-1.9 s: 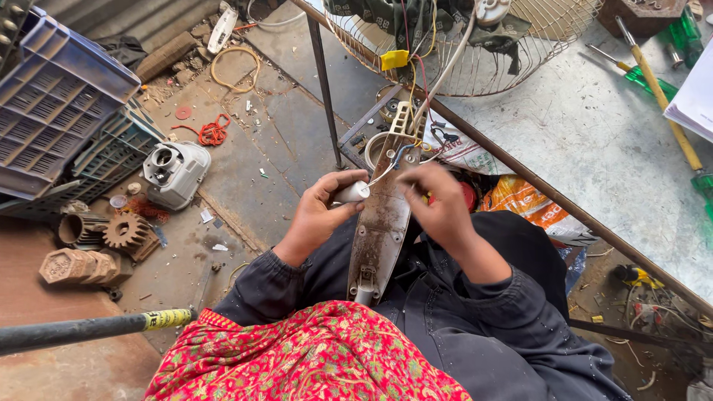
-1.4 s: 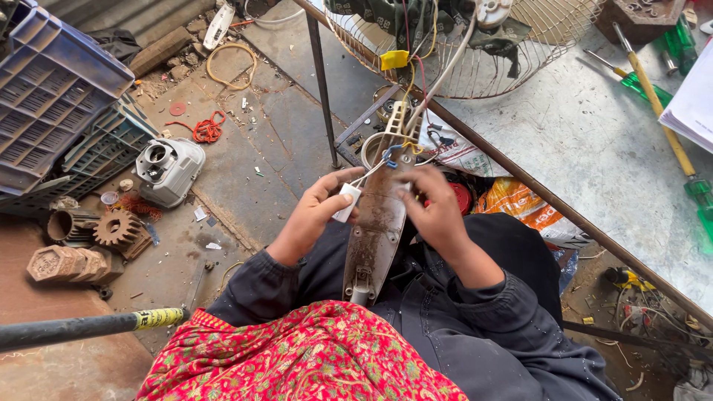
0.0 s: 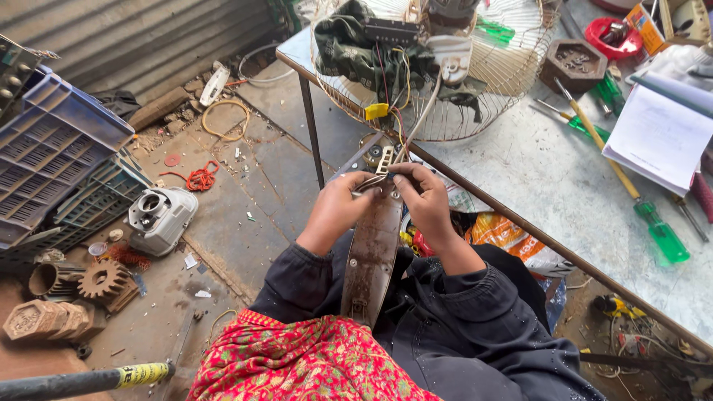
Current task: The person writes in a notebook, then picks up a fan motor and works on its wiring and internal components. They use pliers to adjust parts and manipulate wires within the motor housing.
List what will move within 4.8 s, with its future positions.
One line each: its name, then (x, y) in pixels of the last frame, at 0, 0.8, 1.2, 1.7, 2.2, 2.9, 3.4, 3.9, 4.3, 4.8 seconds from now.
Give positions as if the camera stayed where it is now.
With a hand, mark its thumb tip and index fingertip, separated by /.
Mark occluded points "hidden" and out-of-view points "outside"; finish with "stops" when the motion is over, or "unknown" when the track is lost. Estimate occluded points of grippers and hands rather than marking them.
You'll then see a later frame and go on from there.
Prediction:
left hand: (374, 190)/(374, 179) (386, 182)/(384, 174) (384, 179)/(385, 165) (381, 183)/(384, 170) (377, 194)/(375, 183) (381, 188)/(376, 183) (385, 190)/(386, 183) (386, 194)/(390, 178) (381, 196)/(382, 188) (378, 193)/(379, 186)
right hand: (396, 178)/(390, 170) (397, 173)/(393, 165) (399, 175)/(393, 163) (395, 187)/(393, 177) (389, 191)/(391, 182) (393, 189)/(393, 181) (401, 184)/(400, 183) (401, 186)/(399, 184) (395, 189)/(395, 185) (392, 197)/(391, 189)

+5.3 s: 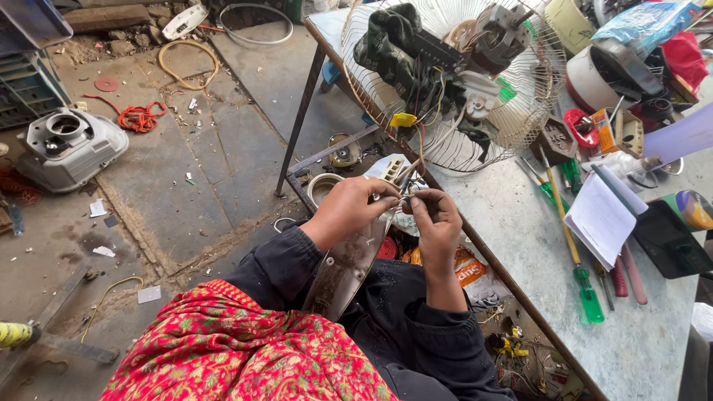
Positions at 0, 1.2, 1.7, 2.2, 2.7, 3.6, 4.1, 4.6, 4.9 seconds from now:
left hand: (394, 204)/(394, 197) (391, 197)/(387, 193) (391, 199)/(390, 196) (398, 199)/(396, 198) (398, 207)/(391, 202) (399, 210)/(388, 208) (397, 207)/(387, 202) (379, 201)/(379, 193) (372, 212)/(372, 202)
right hand: (414, 201)/(415, 194) (405, 203)/(404, 200) (398, 209)/(397, 202) (406, 205)/(408, 199) (412, 202)/(411, 198) (405, 215)/(407, 207) (406, 217)/(405, 212) (410, 219)/(408, 209) (416, 240)/(412, 230)

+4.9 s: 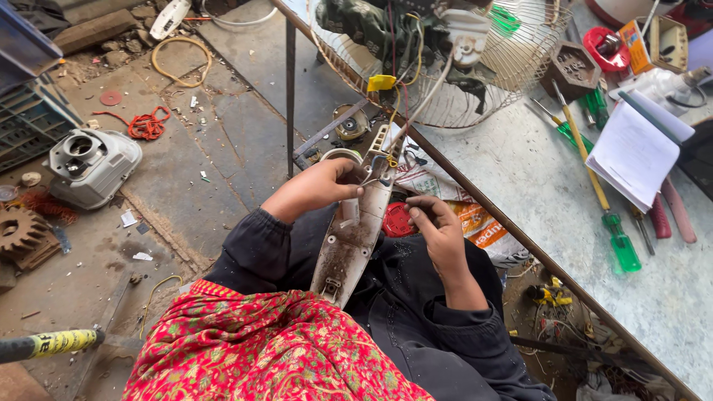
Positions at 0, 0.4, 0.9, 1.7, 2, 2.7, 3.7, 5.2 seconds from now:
white cylindrical capacitor: (350, 208) (364, 212) (354, 214) (354, 214) (354, 214) (354, 214) hidden hidden
long dirty fan stand housing: (351, 236) (351, 236) (351, 236) (351, 236) (351, 236) (351, 236) (349, 258) (376, 201)
red-handled pliers: (668, 212) (668, 212) (668, 212) (667, 193) outside hidden (562, 269) hidden
black push-button switch block: outside outside outside outside outside (339, 137) hidden hidden
fan motor with white bracket and wire guard: (470, 11) (470, 11) (470, 11) (470, 11) (470, 11) (470, 11) (470, 11) outside
left hand: (362, 190)/(362, 179) (374, 184)/(370, 173) (373, 173)/(372, 137) (393, 27)/outside outside (345, 176)/(352, 105) (393, 177)/(373, 163) (471, 77)/(421, 10)
right hand: (414, 211)/(409, 202) (549, 229)/(544, 225) (691, 228)/(694, 226) (692, 217)/(708, 205) outside outside (582, 330)/(556, 275) (482, 58)/(488, 1)

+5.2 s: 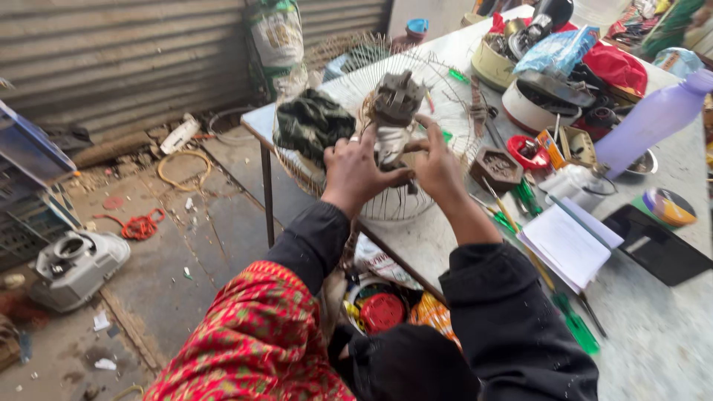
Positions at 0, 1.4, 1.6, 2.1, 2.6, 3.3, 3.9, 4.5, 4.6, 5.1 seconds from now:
red-handled pliers: hidden (452, 232) (452, 232) (452, 232) (452, 232) (452, 232) (452, 232) (452, 232) (451, 243) (441, 246)
fan motor with white bracket and wire guard: (397, 100) (404, 99) (396, 101) (384, 97) (384, 101) (373, 94) (370, 102) (380, 112) (382, 115) (379, 106)
left hand: (412, 176)/(368, 127) (381, 167)/(379, 161) (384, 133)/(361, 119) (397, 129)/(370, 87) (373, 135)/(372, 121) (371, 125)/(369, 115) (375, 128)/(369, 126) (376, 126)/(370, 118) (377, 126)/(372, 120) (377, 126)/(371, 124)
right hand: (422, 160)/(420, 119) (403, 161)/(408, 142) (408, 161)/(408, 141) (393, 159)/(409, 130) (406, 162)/(422, 135) (424, 177)/(445, 146) (543, 309)/(556, 297) (532, 293)/(535, 266) (537, 295)/(540, 270) (527, 283)/(536, 263)

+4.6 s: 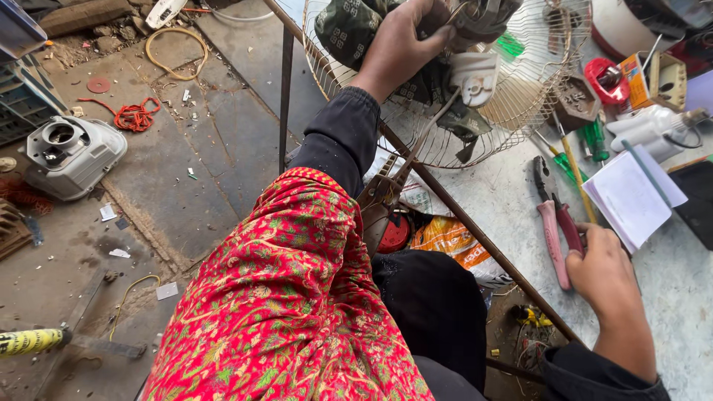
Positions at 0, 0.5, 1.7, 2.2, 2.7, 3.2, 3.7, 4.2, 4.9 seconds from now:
red-handled pliers: (551, 208) (550, 216) (488, 36) (478, 33) (478, 26) (465, 41) (425, 81) (639, 174) (578, 203)
fan motor with white bracket and wire guard: (483, 17) (486, 5) (480, 3) outside outside (471, 1) (479, 5) (468, 8) (482, 5)
left hand: (449, 29)/(443, 20) (451, 30)/(442, 26) (447, 38)/(441, 33) (445, 33)/(441, 23) (451, 42)/(444, 31) (450, 50)/(440, 40) (437, 30)/(429, 28) (432, 65)/(423, 37) (435, 58)/(431, 39)
right hand: (575, 250)/(583, 224) (571, 238)/(585, 219) (513, 71)/(496, 45) (553, 26)/(481, 76) (487, 76)/(493, 69) (486, 88)/(503, 88) (484, 122)/(470, 104) (576, 205)/(589, 176) (528, 196)/(544, 176)

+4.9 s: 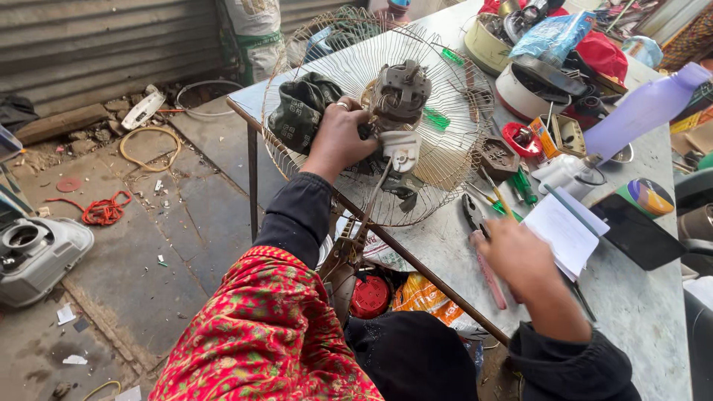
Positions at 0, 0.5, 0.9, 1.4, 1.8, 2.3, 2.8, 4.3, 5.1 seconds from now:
red-handled pliers: (480, 236) (474, 202) stops
left hand: (373, 135)/(367, 121) (372, 135)/(373, 118) (364, 114)/(366, 104) (377, 120)/(364, 113) (378, 140)/(367, 129) (376, 144)/(369, 126) (375, 145)/(370, 133) (377, 159)/(367, 159) (377, 157)/(364, 156)
right hand: (473, 236)/(484, 217) (395, 147)/(408, 137) (403, 147)/(405, 136) (406, 146)/(412, 135) (411, 141)/(417, 135) (410, 142)/(420, 126) (386, 139)/(394, 120) (383, 142)/(392, 129) (390, 146)/(400, 141)

